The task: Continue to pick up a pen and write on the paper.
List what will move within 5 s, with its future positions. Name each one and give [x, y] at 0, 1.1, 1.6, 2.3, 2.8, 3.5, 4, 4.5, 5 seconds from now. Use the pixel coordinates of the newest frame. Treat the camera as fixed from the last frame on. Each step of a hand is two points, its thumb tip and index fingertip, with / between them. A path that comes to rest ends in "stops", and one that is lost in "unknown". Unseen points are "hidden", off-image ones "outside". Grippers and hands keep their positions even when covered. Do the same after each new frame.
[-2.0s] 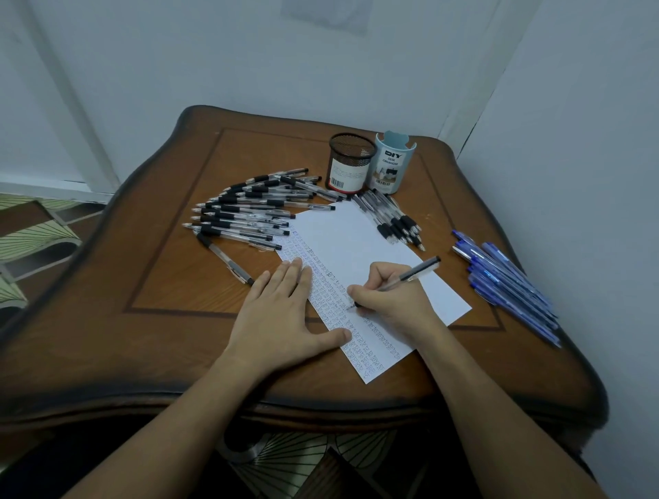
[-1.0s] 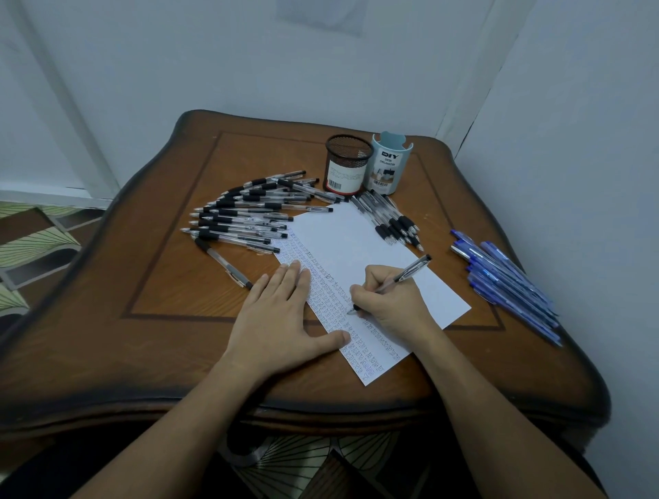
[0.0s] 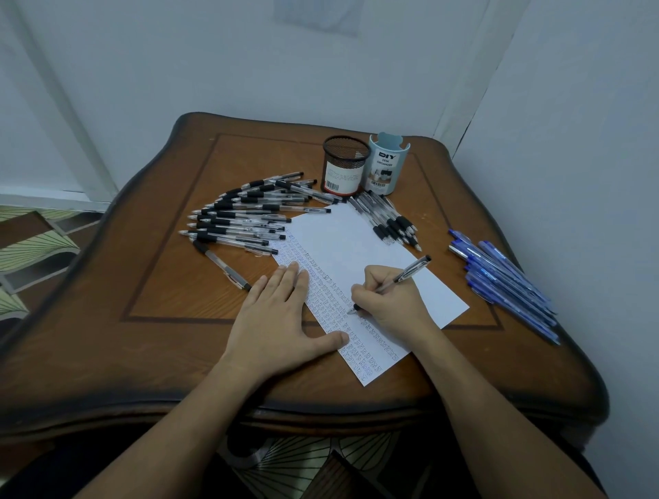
clear pen with black grip: [390, 284] [376, 269] [384, 208] hidden hidden hidden hidden hidden hidden
clear pen with black grip: [297, 209] [297, 209] [297, 209] [304, 218] [367, 206] [385, 271] [399, 282] [391, 288] [390, 288]
right hand: [355, 290]/[381, 299] [374, 239]/[354, 245] [391, 206]/[379, 199] [334, 220]/[327, 217] [402, 202]/[394, 202] [362, 230]/[347, 231] [358, 272]/[381, 282] [347, 297]/[375, 306] [348, 299]/[374, 309]

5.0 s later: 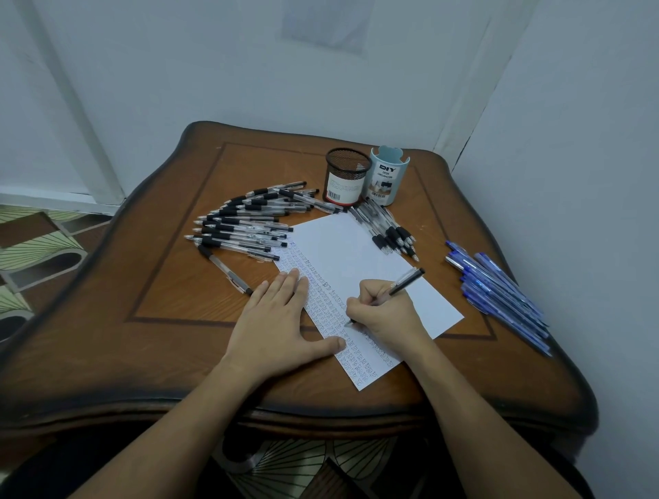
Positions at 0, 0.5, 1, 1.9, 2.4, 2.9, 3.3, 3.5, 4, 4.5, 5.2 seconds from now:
clear pen with black grip: [386, 296] [386, 296] [388, 296] [400, 286] [371, 268] [374, 230] [379, 206] [378, 208] [380, 211] hidden hidden
clear pen with black grip: hidden hidden hidden hidden hidden hidden hidden hidden hidden [260, 224] [361, 227]
right hand: [346, 305]/[371, 316] [349, 303]/[374, 312] [351, 302]/[377, 311] [363, 276]/[374, 296] [368, 243]/[349, 243] [370, 222]/[364, 221] [379, 212]/[380, 195] [376, 215]/[375, 197] [381, 211]/[380, 198] [288, 226]/[282, 221] [388, 189]/[378, 188]

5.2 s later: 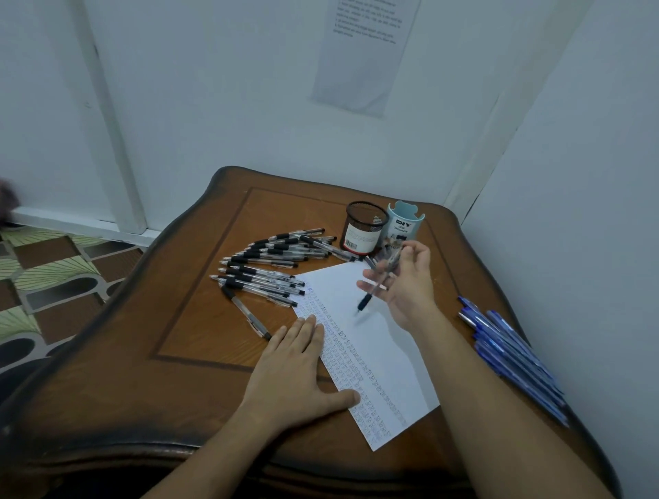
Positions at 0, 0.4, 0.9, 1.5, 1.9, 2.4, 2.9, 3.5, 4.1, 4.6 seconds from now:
clear pen with black grip: [379, 280] [395, 294] [410, 317] [414, 352] [404, 353] [403, 353] [407, 352] [408, 352] [421, 337] [397, 332]
right hand: [407, 247]/[397, 245] [388, 275]/[391, 246] [400, 279]/[378, 276] [357, 347]/[375, 360] [364, 362]/[392, 372] [364, 358]/[392, 370] [368, 359]/[394, 372] [370, 357]/[396, 369] [389, 320]/[393, 347] [393, 306]/[375, 304]

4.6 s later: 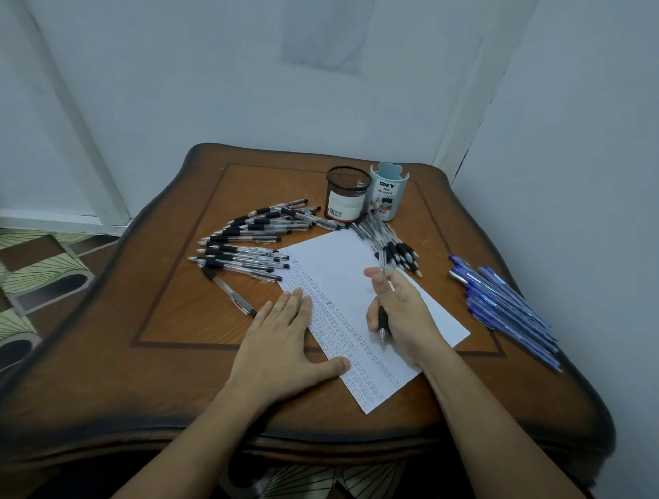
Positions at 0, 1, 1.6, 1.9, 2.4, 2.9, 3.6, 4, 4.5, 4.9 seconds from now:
clear pen with black grip: [383, 295] [400, 240] hidden hidden hidden hidden hidden hidden hidden hidden
clear pen with black grip: hidden hidden hidden hidden [281, 238] [405, 276] [388, 316] stops
right hand: [376, 269]/[359, 270] [404, 235]/[401, 233] [406, 226]/[400, 222] [301, 253]/[292, 249] [313, 233]/[310, 238] [405, 232]/[377, 242] [341, 318]/[351, 326] [351, 324]/[376, 337] [352, 326]/[379, 335] [354, 325]/[381, 334]

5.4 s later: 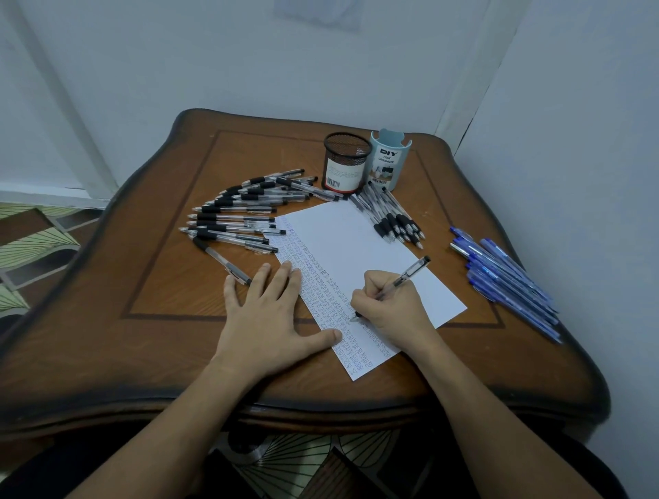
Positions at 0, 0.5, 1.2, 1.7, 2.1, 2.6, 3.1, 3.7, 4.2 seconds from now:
clear pen with black grip: [391, 287] [393, 287] [393, 269] [401, 200] [399, 210] hidden hidden hidden hidden
clear pen with black grip: hidden hidden hidden hidden hidden [244, 227] [285, 217] [381, 247] [389, 262]
right hand: [354, 294]/[381, 304] [357, 294]/[384, 303] [366, 250]/[370, 258] [391, 197]/[396, 199] [387, 190]/[391, 191] [276, 232]/[274, 227] [311, 210]/[311, 214] [380, 187]/[369, 191] [395, 240]/[370, 261]

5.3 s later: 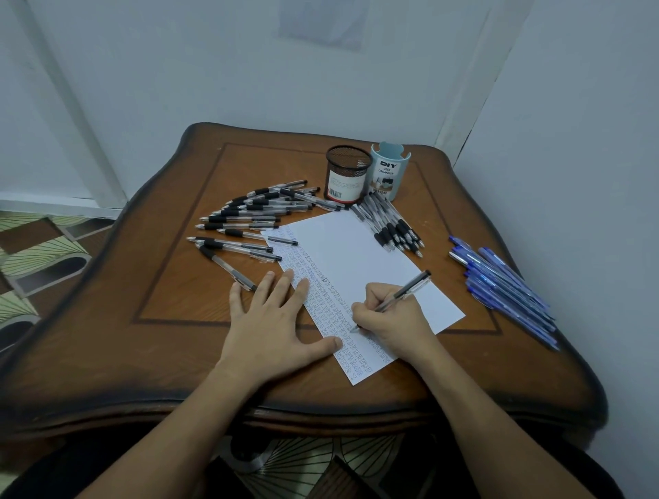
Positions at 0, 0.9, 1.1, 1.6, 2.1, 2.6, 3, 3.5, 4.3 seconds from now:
clear pen with black grip: [391, 300] [392, 299] [394, 299] [395, 298] [405, 289] [384, 282] [379, 270] [397, 213] hidden
right hand: [355, 307]/[381, 317] [356, 306]/[381, 317] [358, 304]/[382, 316] [359, 304]/[385, 315] [366, 282]/[377, 302] [382, 251]/[362, 264] [375, 253]/[361, 249] [390, 211]/[391, 207] [293, 240]/[291, 241]

